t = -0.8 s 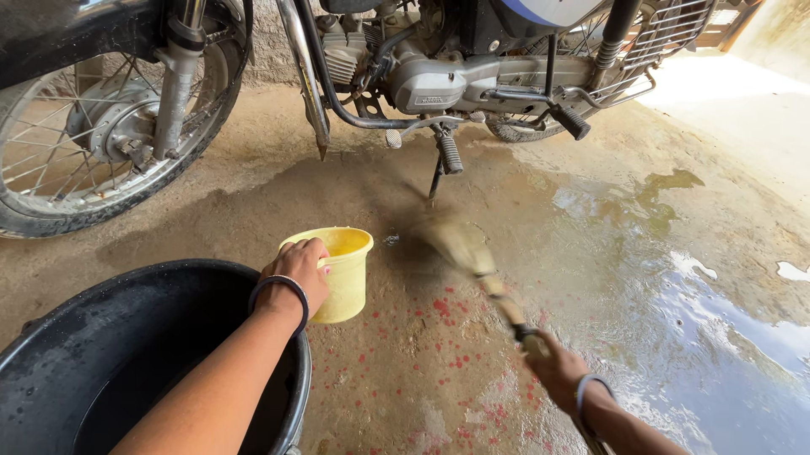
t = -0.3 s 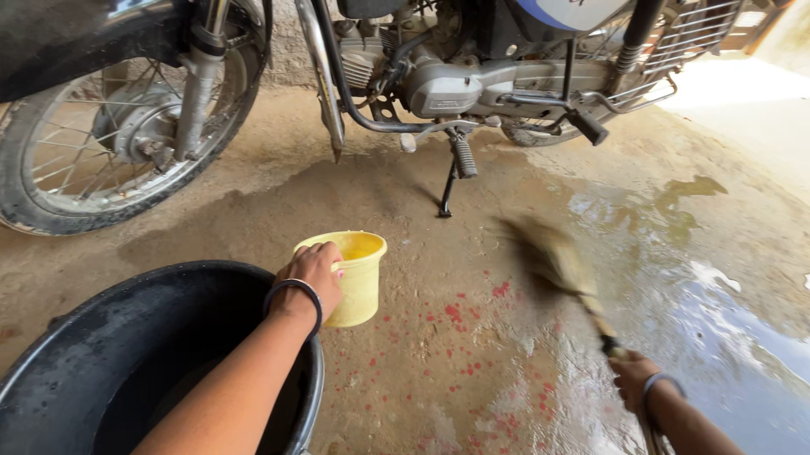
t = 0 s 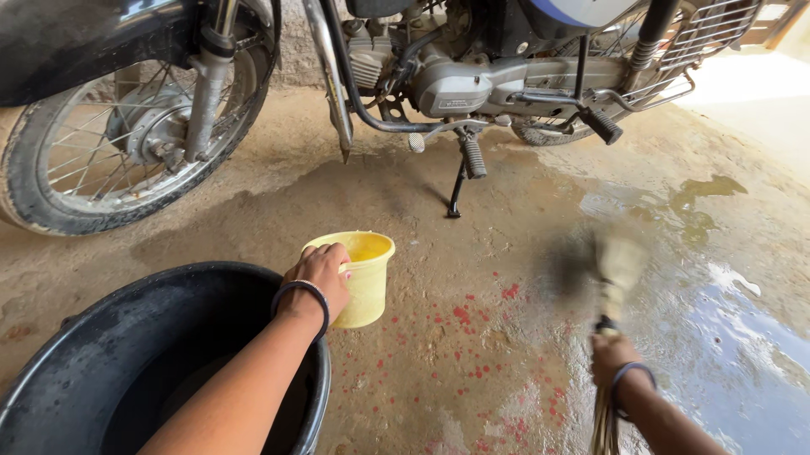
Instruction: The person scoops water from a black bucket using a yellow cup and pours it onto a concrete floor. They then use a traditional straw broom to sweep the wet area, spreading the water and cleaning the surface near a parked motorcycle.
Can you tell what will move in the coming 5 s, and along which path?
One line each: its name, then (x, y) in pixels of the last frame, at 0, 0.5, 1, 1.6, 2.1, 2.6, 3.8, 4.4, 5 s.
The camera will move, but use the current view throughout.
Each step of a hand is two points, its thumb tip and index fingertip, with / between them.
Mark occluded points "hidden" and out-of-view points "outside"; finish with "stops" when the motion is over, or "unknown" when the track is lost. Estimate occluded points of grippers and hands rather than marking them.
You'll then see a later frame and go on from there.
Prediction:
straw hand broom: (609, 310) (560, 294) (560, 286) (634, 305) (525, 307) (599, 296) (505, 306) (632, 298) (551, 313)
right hand: (586, 337)/(590, 342) (573, 327)/(573, 326) (560, 328)/(566, 325) (620, 328)/(621, 341) (551, 355)/(554, 336) (590, 321)/(586, 328) (529, 356)/(535, 335) (618, 325)/(625, 336) (577, 360)/(579, 351)

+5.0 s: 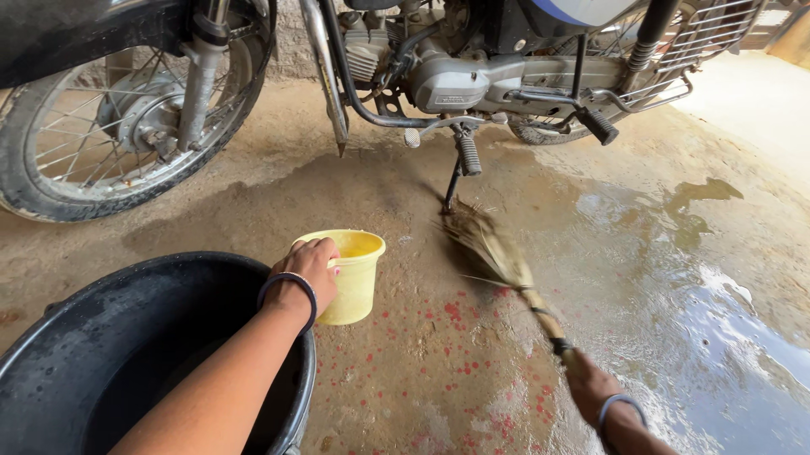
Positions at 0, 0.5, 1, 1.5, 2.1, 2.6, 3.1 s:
yellow plastic cup: (343, 276) (342, 277) (338, 301) (373, 310) (428, 267) (379, 287) (380, 298)
straw hand broom: (543, 316) (588, 295) (567, 294) (517, 282) (570, 263) (531, 262) (559, 273)
left hand: (336, 268)/(332, 258) (335, 267)/(332, 258) (332, 280)/(334, 272) (379, 278)/(385, 274) (423, 256)/(425, 246) (383, 302)/(380, 288) (391, 328)/(378, 289)
right hand: (567, 364)/(569, 355) (585, 339)/(599, 333) (574, 325)/(583, 325) (528, 332)/(536, 311) (555, 293)/(563, 299) (542, 291)/(547, 297) (536, 311)/(555, 297)

